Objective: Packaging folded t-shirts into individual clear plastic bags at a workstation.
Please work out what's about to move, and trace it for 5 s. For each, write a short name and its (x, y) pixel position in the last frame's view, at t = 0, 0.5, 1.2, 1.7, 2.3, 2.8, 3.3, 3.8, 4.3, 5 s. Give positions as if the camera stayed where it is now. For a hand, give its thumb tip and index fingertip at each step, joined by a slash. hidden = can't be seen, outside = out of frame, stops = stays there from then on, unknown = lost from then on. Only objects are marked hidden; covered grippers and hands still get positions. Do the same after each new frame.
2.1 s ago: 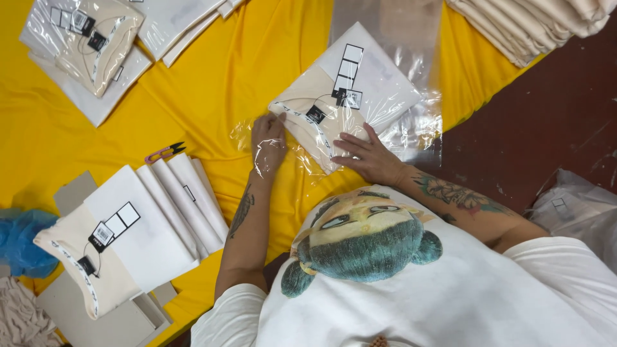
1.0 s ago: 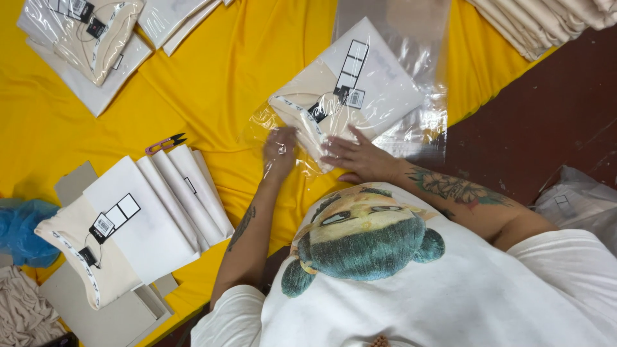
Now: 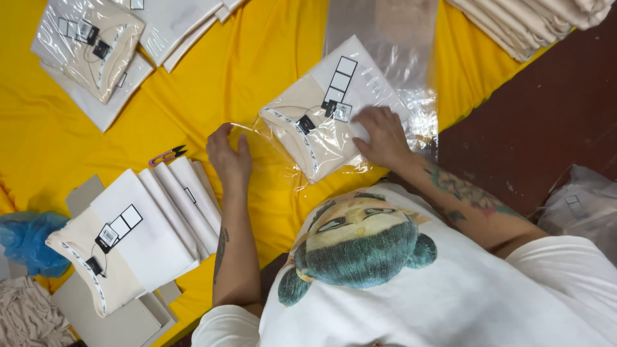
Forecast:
folded cream and white t-shirt in clear bag: (334, 108) (333, 107) (335, 106) (337, 104) (310, 85) (310, 98) (300, 103) (295, 107) (296, 108) (289, 81)
left hand: (242, 136)/(229, 125) (256, 168)/(238, 156) (236, 175)/(239, 176) (232, 120)/(233, 122) (330, 203)/(334, 184) (299, 182)/(299, 168) (300, 182)/(299, 184) (299, 213)/(306, 204) (279, 297)/(277, 281) (308, 97)/(311, 77)
right hand: (354, 141)/(351, 123) (353, 114)/(331, 85) (365, 132)/(363, 126) (349, 158)/(346, 163) (372, 99)/(369, 94) (326, 152)/(313, 131) (321, 150)/(305, 128) (321, 151)/(302, 129) (356, 144)/(335, 143) (342, 154)/(328, 139)

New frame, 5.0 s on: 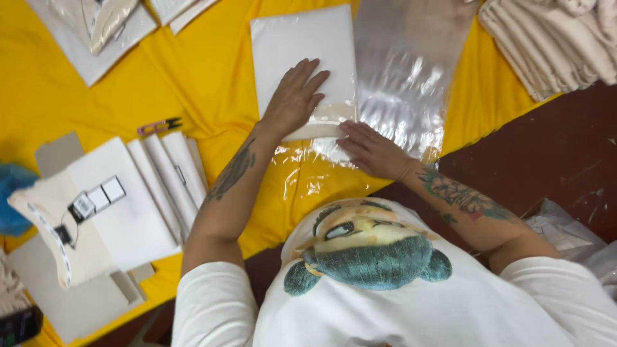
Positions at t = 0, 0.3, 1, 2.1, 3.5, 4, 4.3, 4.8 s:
folded cream and white t-shirt in clear bag: (305, 73) (306, 74) (297, 80) (295, 76) (298, 73) outside outside outside
left hand: (321, 95)/(327, 74) (345, 55)/(340, 26) (274, 162)/(286, 149) (260, 123)/(267, 122) (259, 116)/(256, 94) outside outside (34, 231)/(10, 228)
right hand: (344, 159)/(334, 143) (340, 161)/(330, 134) (352, 144)/(336, 135) (345, 84)/(348, 93) (335, 50)/(337, 66) (296, 71)/(303, 93) (419, 156)/(390, 169) (170, 186)/(166, 190)

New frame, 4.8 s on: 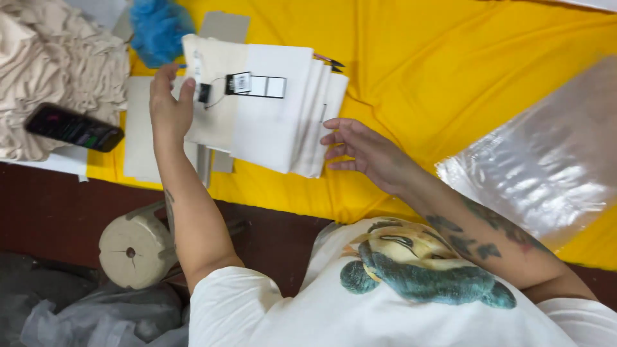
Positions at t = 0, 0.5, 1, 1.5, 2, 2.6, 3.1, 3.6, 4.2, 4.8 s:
folded cream and white t-shirt: (247, 99) (252, 104) (275, 111) (398, 163) (415, 165) (412, 170) (411, 166) (411, 166) (411, 167) (418, 160)
clear plastic bag: (540, 154) (540, 154) (540, 154) (540, 154) (540, 154) (533, 163) (520, 163) (504, 160) (487, 153) (503, 105)
left hand: (193, 82)/(179, 68) (199, 105)/(191, 94) (216, 117)/(208, 99) (351, 187)/(336, 175) (360, 165)/(355, 161) (430, 126)/(425, 106) (518, 144)/(517, 149) (485, 121)/(485, 127) (432, 121)/(432, 112) (437, 112)/(447, 101)
right hand: (346, 128)/(327, 127) (305, 121)/(300, 116) (318, 131)/(324, 110) (428, 167)/(433, 149) (483, 198)/(505, 177) (577, 174)/(569, 178) (562, 151)/(550, 154) (549, 138)/(565, 138) (494, 113)/(487, 102) (461, 139)/(463, 119)

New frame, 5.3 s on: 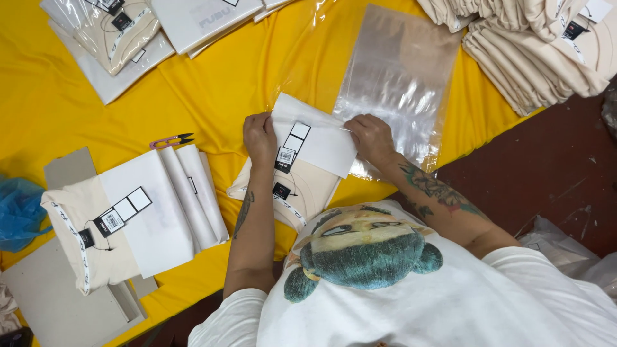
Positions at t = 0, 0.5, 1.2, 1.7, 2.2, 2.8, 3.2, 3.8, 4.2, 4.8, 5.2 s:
folded cream and white t-shirt: (294, 159) (296, 157) (301, 161) (301, 161) (301, 161) (301, 161) (298, 165) (301, 150) stops
clear plastic bag: (323, 67) (332, 73) (374, 78) (379, 71) (376, 65) (373, 64) (342, 71) (318, 53) (312, 47) (313, 48) (317, 50)
left hand: (267, 118)/(268, 114) (328, 141)/(338, 130) (333, 98)/(339, 99) (334, 93)/(343, 95) (331, 94)/(335, 93) (339, 102)/(349, 96) (349, 120)/(359, 114) (330, 102)/(345, 91) (317, 98)/(344, 89) (314, 104)/(339, 93) (316, 103)/(339, 91)
right hand: (350, 126)/(346, 127) (363, 141)/(360, 139) (347, 117)/(361, 108) (336, 105)/(343, 99) (342, 97)/(341, 97) (364, 104)/(371, 97) (346, 131)/(352, 124) (342, 103)/(354, 71) (349, 94)/(351, 85) (339, 96)/(339, 87) (348, 89)/(344, 92)

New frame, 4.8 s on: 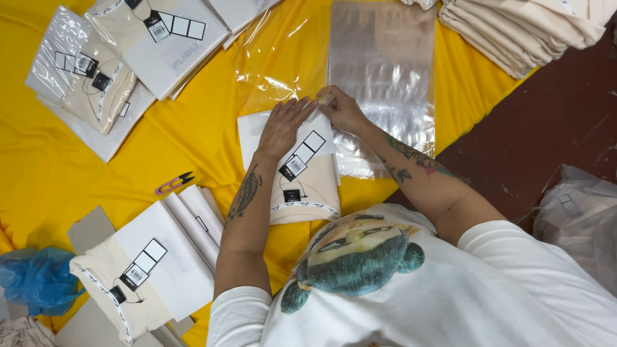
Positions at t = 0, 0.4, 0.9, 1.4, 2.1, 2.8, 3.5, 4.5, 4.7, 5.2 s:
folded cream and white t-shirt: (291, 166) (290, 165) (290, 165) (292, 163) (303, 158) (301, 161) (301, 163) (305, 167) (305, 165) (302, 148)
clear plastic bag: (282, 60) (287, 60) (279, 68) (271, 68) (280, 75) (272, 91) (274, 95) (294, 131) (294, 135) (300, 129)
left hand: (295, 118)/(316, 103) (296, 117)/(315, 101) (252, 121)/(261, 109) (240, 123)/(246, 115) (244, 143)/(245, 141) (250, 163)/(250, 158) (263, 163)/(265, 160) (278, 216)/(278, 212) (284, 224)/(266, 218) (251, 199)/(248, 195)
right hand: (317, 106)/(315, 96) (326, 94)/(323, 97) (322, 119)/(316, 123) (311, 151)/(309, 131) (328, 142)/(325, 126) (333, 133)/(336, 127) (335, 140)/(340, 141) (351, 181)/(351, 179) (343, 204)/(337, 184) (316, 158)/(319, 157)

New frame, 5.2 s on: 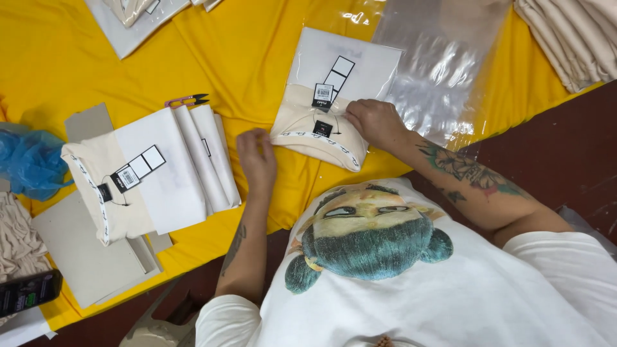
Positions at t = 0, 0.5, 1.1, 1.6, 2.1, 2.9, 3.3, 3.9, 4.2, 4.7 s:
folded cream and white t-shirt: (335, 98) (333, 97) (341, 87) (355, 50) (326, 31) (295, 63) (296, 58) (289, 60) (284, 55) (289, 55)
clear plastic bag: (339, 77) (339, 78) (345, 75) (352, 61) (319, 44) (300, 75) (301, 72) (293, 75) stops
left hand: (267, 137)/(266, 132) (322, 151)/(323, 148) (322, 134)/(325, 126) (327, 98)/(329, 106) (307, 90)/(290, 72) (333, 113)/(354, 101) (331, 121)/(355, 105) (287, 145)/(286, 135) (273, 124)/(267, 110) (264, 129)/(267, 127)
right hand: (346, 113)/(349, 114) (341, 127)/(340, 107) (324, 136)/(327, 133) (309, 162)/(314, 165) (293, 172)/(297, 117) (361, 121)/(368, 121) (364, 152)/(367, 149) (323, 113)/(307, 102) (317, 107)/(305, 97) (330, 114)/(322, 111)

